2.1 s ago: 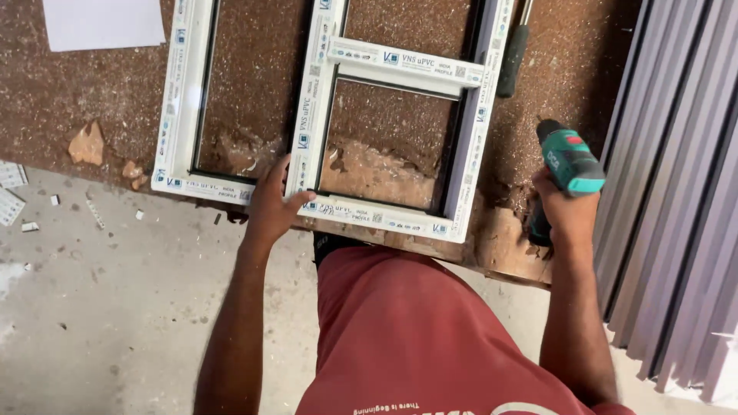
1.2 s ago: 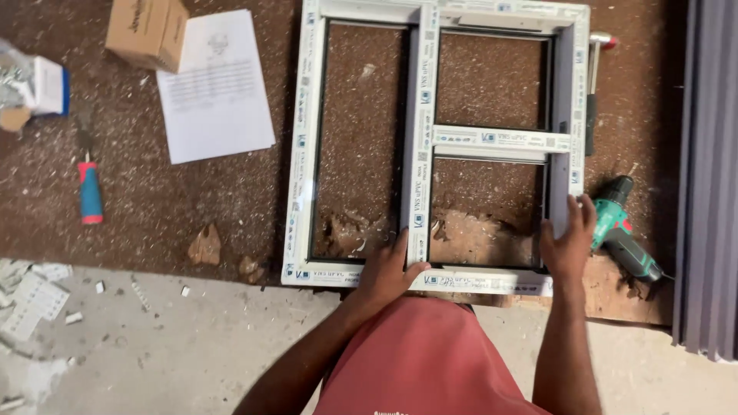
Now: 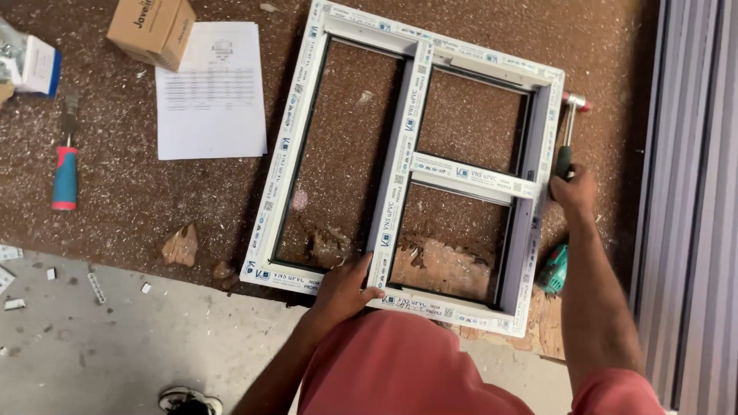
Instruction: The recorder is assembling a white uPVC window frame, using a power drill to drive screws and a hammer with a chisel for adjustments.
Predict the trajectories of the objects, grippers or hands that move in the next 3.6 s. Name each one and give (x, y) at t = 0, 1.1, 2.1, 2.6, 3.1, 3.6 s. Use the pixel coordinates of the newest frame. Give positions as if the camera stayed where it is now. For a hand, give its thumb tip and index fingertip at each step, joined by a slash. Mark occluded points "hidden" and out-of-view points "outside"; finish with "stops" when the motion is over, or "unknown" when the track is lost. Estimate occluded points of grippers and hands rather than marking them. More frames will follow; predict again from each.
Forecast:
red-tipped mallet hammer: (567, 138) (443, 193) (415, 332) (418, 323) (530, 338) (552, 223)
white uPVC window frame: (409, 167) (399, 168) (393, 177) (396, 175) (405, 172) (413, 175)
left hand: (382, 295)/(370, 253) (377, 294)/(368, 254) (356, 300)/(362, 272) (357, 295)/(364, 273) (375, 293)/(365, 271) (386, 286)/(370, 267)
right hand: (560, 179)/(568, 169) (438, 226)/(449, 198) (414, 360)/(422, 328) (421, 360)/(431, 330) (514, 362)/(534, 342) (551, 262)/(564, 233)

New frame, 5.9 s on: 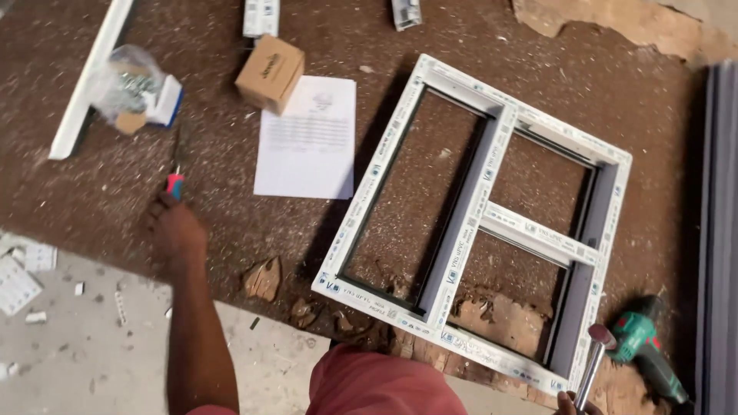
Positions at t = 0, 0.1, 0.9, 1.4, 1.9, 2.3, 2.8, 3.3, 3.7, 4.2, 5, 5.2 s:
red-tipped mallet hammer: hidden (595, 388) outside outside outside outside outside outside outside outside outside outside
chisel with blue and red handle: (174, 182) (181, 178) (187, 192) (497, 345) outside (569, 406) (540, 360) (518, 379) (501, 400) (502, 383) outside outside
left hand: (196, 206)/(160, 189) (202, 206)/(168, 183) (176, 196)/(160, 183) (466, 338)/(483, 307) outside outside (566, 392)/(543, 371) outside/(514, 384) outside/(499, 408) (499, 408)/(500, 393) outside outside

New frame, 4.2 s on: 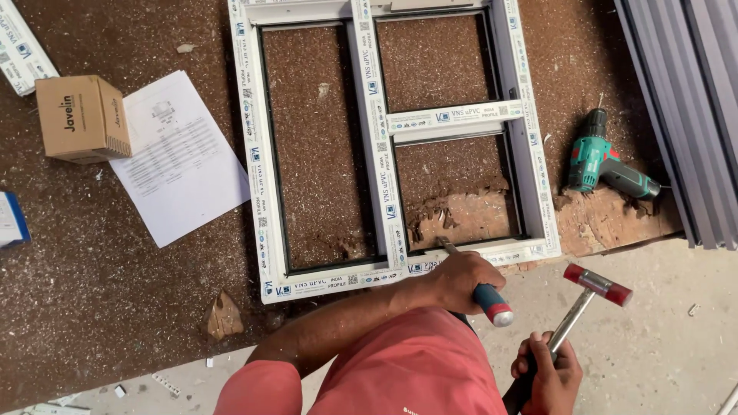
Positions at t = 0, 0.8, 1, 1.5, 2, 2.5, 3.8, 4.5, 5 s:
red-tipped mallet hammer: (563, 330) outside outside outside (649, 407) outside outside outside (632, 363)
chisel with blue and red handle: (477, 286) (570, 313) (579, 308) (599, 299) (602, 294) (595, 302) (597, 287) (554, 287) (409, 224)
left hand: (485, 308)/(479, 296) (598, 353)/(583, 335) (595, 334)/(597, 324) (622, 322)/(618, 309) (629, 317)/(622, 304) (623, 324)/(619, 317) (622, 307)/(618, 298) (577, 294)/(578, 297) (438, 216)/(437, 207)
right hand: (537, 336)/(538, 341) (611, 413)/(606, 408) (610, 411)/(605, 407) (624, 406)/(617, 407) (617, 391)/(613, 399) (630, 412)/(626, 414) (611, 397)/(606, 401) (593, 405)/(585, 409) (611, 352)/(601, 356)

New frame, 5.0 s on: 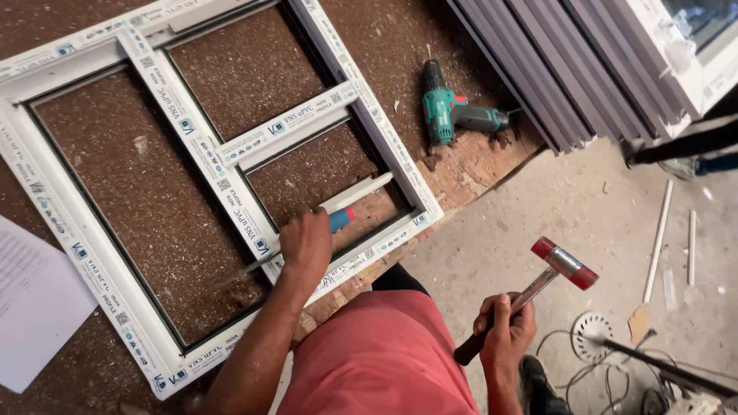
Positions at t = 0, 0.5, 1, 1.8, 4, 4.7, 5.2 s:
red-tipped mallet hammer: (525, 297) (518, 198) (518, 146) (447, 78) hidden (368, 4) (386, 32)
chisel with blue and red handle: (294, 244) (298, 242) (198, 269) outside outside (212, 55) (179, 193)
white notched plastic strip: (340, 202) (343, 176) (214, 219) hidden hidden (214, 228) (214, 228)
white notched plastic strip: hidden hidden hidden (233, 5) (233, 5) (239, 25) (170, 141)
left hand: (320, 225)/(316, 216) (307, 218)/(302, 198) (212, 255)/(195, 267) outside outside (224, 39)/(214, 20) (190, 181)/(171, 184)
right hand: (505, 295)/(500, 301) (503, 203)/(501, 213) (505, 152)/(505, 162) (437, 94)/(437, 93) unknown

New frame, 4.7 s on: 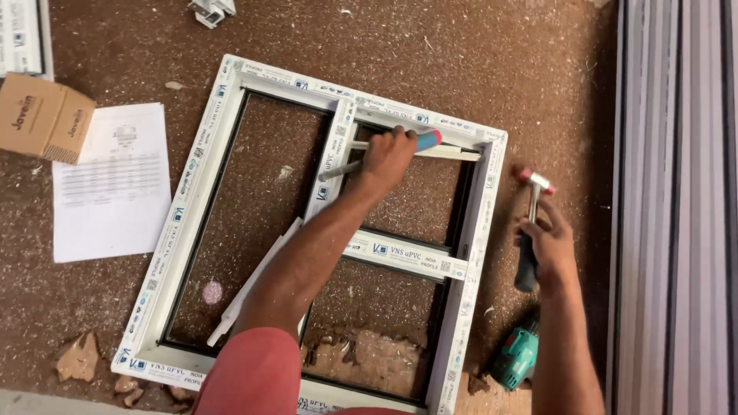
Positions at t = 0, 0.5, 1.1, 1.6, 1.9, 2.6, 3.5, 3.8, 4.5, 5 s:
red-tipped mallet hammer: (532, 219) (528, 245) (507, 269) stops
chisel with blue and red handle: (383, 156) (263, 233) (414, 333) (537, 326) (569, 253) (547, 252) stops
white notched plastic strip: (421, 150) (297, 187) (253, 213) stops
left hand: (401, 150)/(408, 134) (281, 231)/(268, 222) (416, 345)/(411, 330) (365, 379)/(368, 351) (303, 358)/(288, 336) (274, 340)/(275, 314) (274, 390)/(276, 329) (279, 379)/(276, 328) (277, 352)/(270, 351) (277, 352)/(268, 362)
right hand: (522, 223)/(534, 200) (514, 259)/(534, 229) (511, 324)/(535, 299) (533, 348)/(540, 314) (549, 286)/(559, 262) (524, 281)/(522, 265) (493, 294)/(496, 281) (491, 296)/(496, 280) (488, 297)/(495, 280) (490, 300)/(499, 284)

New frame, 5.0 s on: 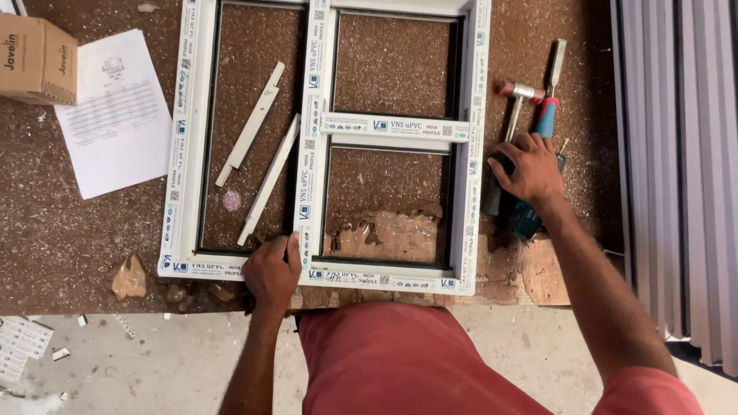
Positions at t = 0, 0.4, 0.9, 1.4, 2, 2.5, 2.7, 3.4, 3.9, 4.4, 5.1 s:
red-tipped mallet hammer: (509, 136) (509, 136) (509, 136) (512, 133) (509, 101) (509, 90) (479, 73) (474, 105) (467, 77) (418, 56) (492, 89)
left hand: (294, 235)/(289, 249) (292, 231)/(288, 245) (295, 222)/(290, 219) (356, 134)/(348, 106) (349, 142)/(348, 115) (350, 148)/(347, 119) (369, 154)/(367, 121) (343, 150)/(338, 109) (328, 168)/(292, 116) (323, 171)/(292, 129) (341, 172)/(331, 128)
right hand: (491, 164)/(499, 149) (491, 156)/(502, 134) (487, 157)/(498, 132) (503, 143)/(518, 109) (526, 106)/(513, 76) (523, 104)/(514, 77) (496, 85)/(486, 62) (495, 82)/(480, 76) (487, 78)/(471, 70) (437, 85)/(423, 71) (527, 105)/(505, 94)

